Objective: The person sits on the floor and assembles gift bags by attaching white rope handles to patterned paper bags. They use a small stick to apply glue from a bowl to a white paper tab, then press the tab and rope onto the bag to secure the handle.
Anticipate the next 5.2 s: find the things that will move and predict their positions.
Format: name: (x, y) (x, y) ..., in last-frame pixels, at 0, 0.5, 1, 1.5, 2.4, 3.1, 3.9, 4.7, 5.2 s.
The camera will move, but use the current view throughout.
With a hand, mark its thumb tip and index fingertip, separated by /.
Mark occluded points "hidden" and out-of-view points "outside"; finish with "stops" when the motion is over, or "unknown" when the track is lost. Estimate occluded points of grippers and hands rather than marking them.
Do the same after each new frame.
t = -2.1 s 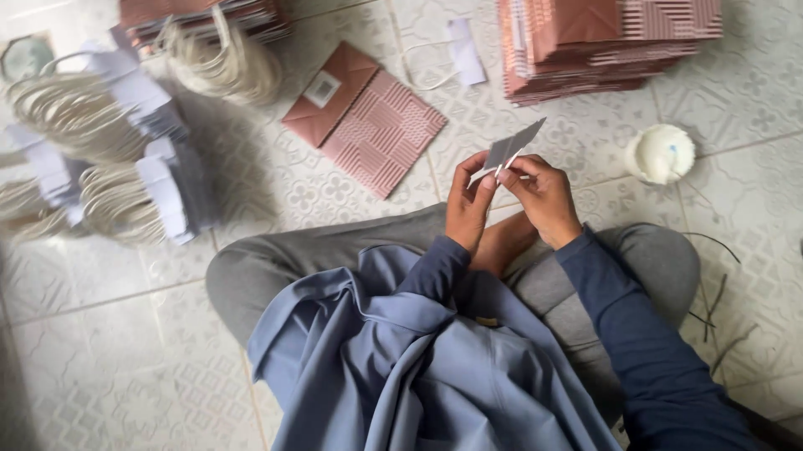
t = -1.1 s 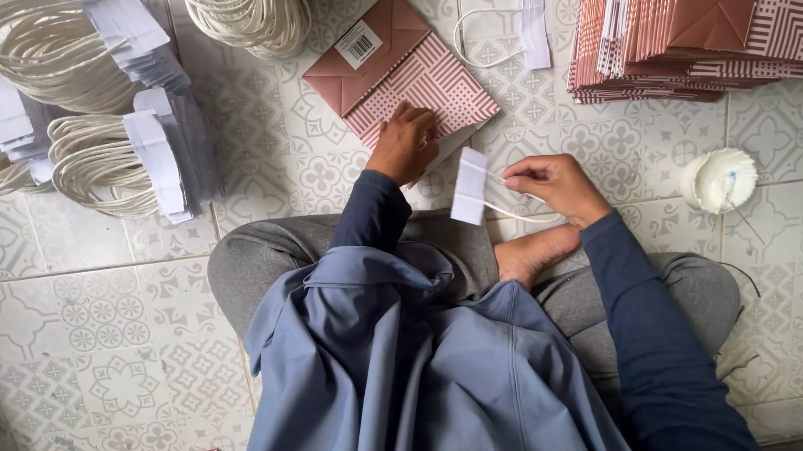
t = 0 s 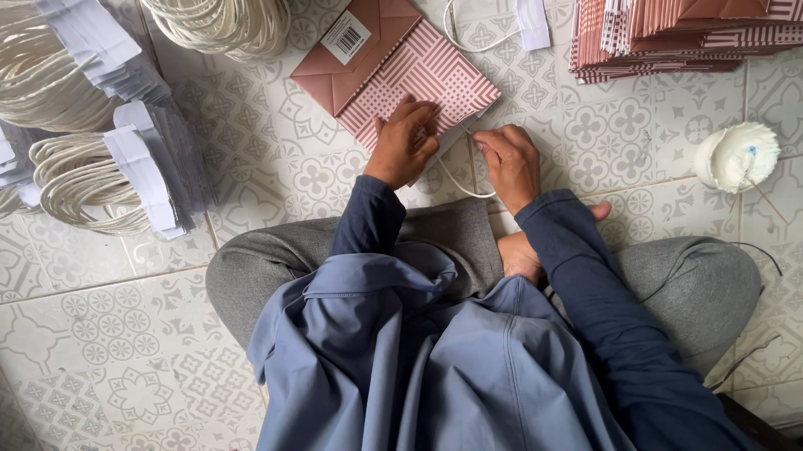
copper patterned paper bag: (394, 78) (395, 76) (396, 76) (395, 75) (401, 76) (397, 73) (397, 73) (398, 63) (389, 50)
white rope handle with paper tab: (467, 165) (466, 167) (466, 168) (467, 169) (467, 170) (465, 168) (468, 169) (471, 159) (435, 153)
white rope handle with paper tab: (498, 20) (498, 20) (498, 20) (498, 20) (498, 20) (498, 20) (498, 20) outside (680, 125)
left hand: (435, 140)/(433, 139) (436, 143)/(432, 142) (434, 146)/(433, 143) (434, 148)/(434, 145) (460, 121)/(449, 110) (467, 118)/(474, 79) (490, 103)/(496, 66) (467, 89)/(479, 79) (470, 55)/(485, 35)
right hand: (480, 140)/(475, 137) (482, 141)/(476, 139) (482, 142)/(475, 140) (484, 143)/(475, 143) (484, 147)/(476, 145) (490, 143)/(475, 133) (487, 152)/(489, 132) outside (683, 176)/(693, 162)

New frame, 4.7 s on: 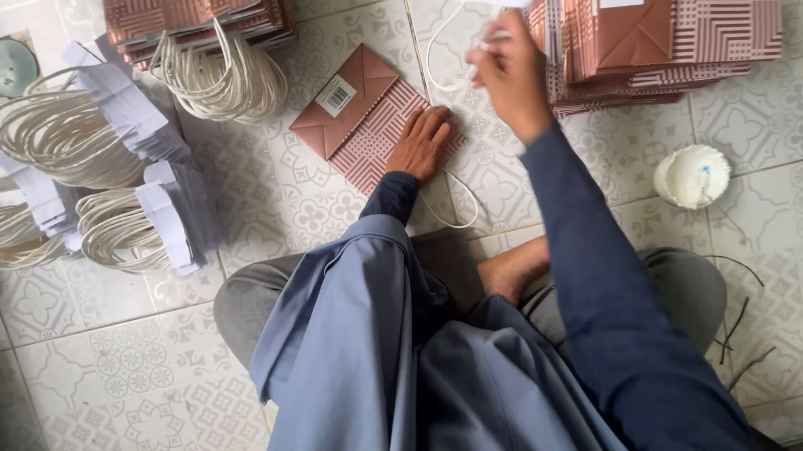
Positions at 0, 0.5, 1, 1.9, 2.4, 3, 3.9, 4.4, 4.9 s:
copper patterned paper bag: (376, 123) (368, 111) (380, 128) (367, 114) (367, 114) (368, 115) (370, 114) (372, 121) (360, 112)
white rope handle with paper tab: (448, 198) (416, 195) (443, 196) (429, 158) (427, 157) (429, 159) (441, 175) (443, 176) (450, 178)
white rope handle with paper tab: (469, 40) (616, 164) (665, 192) (471, 210) (451, 182) (437, 189) (438, 192) (438, 190) (445, 189)
left hand: (439, 139)/(449, 131) (440, 111)/(450, 95) (376, 213)/(382, 194) (399, 172)/(408, 145) (395, 174)/(407, 145) (397, 176)/(408, 147) (405, 180)/(413, 151) (390, 161)/(400, 127) (459, 120)/(454, 89)
right hand: (474, 53)/(486, 41) (616, 205)/(624, 192) (625, 204)/(632, 188) (489, 201)/(479, 191) (467, 167)/(459, 159) (455, 171)/(445, 168) stops

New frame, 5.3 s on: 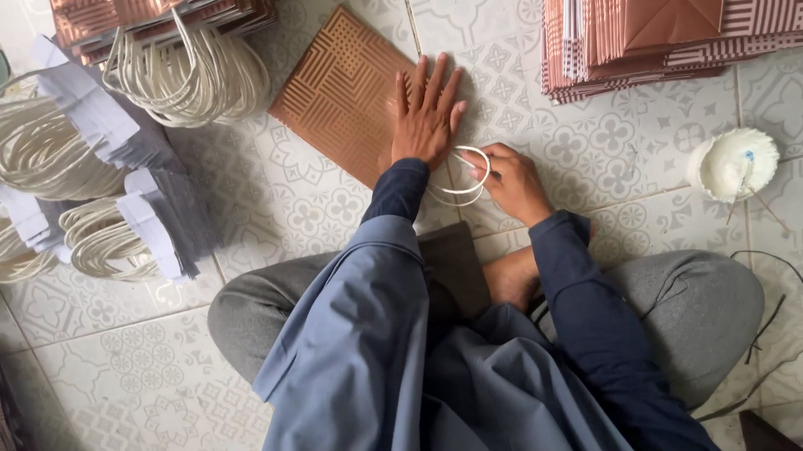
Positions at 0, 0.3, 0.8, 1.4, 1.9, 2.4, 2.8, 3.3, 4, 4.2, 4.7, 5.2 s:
copper patterned paper bag: (358, 98) (358, 98) (358, 98) (358, 98) (358, 98) (358, 98) (358, 98) (358, 98) (358, 98) (358, 98) (366, 117) (382, 124)
white rope handle with paper tab: (459, 169) (460, 174) (453, 177) (451, 177) (458, 171) (455, 177) (459, 172) (449, 182) (449, 182) (449, 182) (446, 192) (448, 223)
white rope handle with paper tab: (454, 182) (455, 180) (449, 182) (449, 181) (455, 175) (452, 180) (456, 175) (443, 186) (445, 188) (445, 188) (442, 201) (443, 238)
left hand: (464, 105)/(460, 66) (466, 108)/(458, 68) (462, 103)/(455, 65) (465, 103)/(458, 64) (465, 104)/(459, 65) (465, 104)/(459, 65) (465, 104)/(458, 67) (466, 103)/(459, 64) (413, 91)/(420, 63) (422, 129)/(401, 94) (375, 191)/(330, 182) (390, 206)/(347, 183)
right hand: (473, 169)/(463, 153) (478, 171)/(483, 165) (465, 200)/(467, 204) (470, 187)/(455, 196) (498, 192)/(469, 188) (479, 197)/(468, 188) (498, 181)/(471, 181) (443, 224)/(441, 226) (449, 107)/(446, 75) (439, 107)/(442, 81) (440, 124)/(441, 98) (469, 153)/(464, 133)

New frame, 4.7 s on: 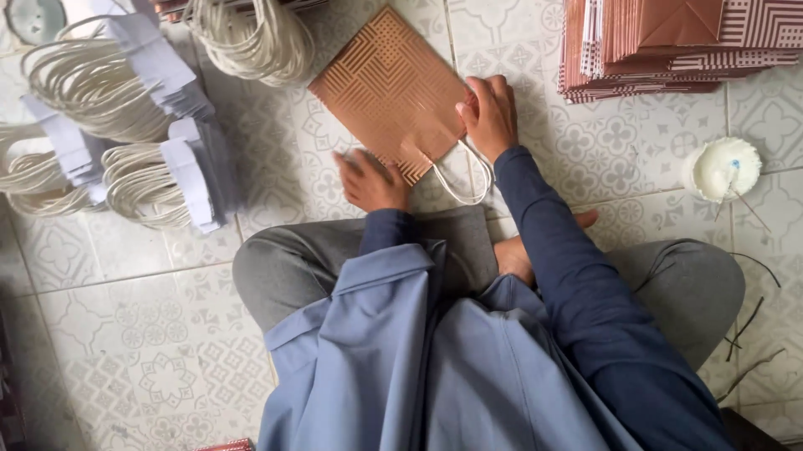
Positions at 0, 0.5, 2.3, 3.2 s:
copper patterned paper bag: (393, 95) (409, 101) hidden outside
white rope handle with paper tab: (460, 170) (462, 198) hidden hidden
white rope handle with paper tab: (459, 174) (458, 206) hidden hidden
left hand: (393, 165)/(354, 150) (410, 176)/(369, 152) unknown
right hand: (462, 105)/(466, 81) (489, 129)/(487, 109) outside (795, 18)/outside

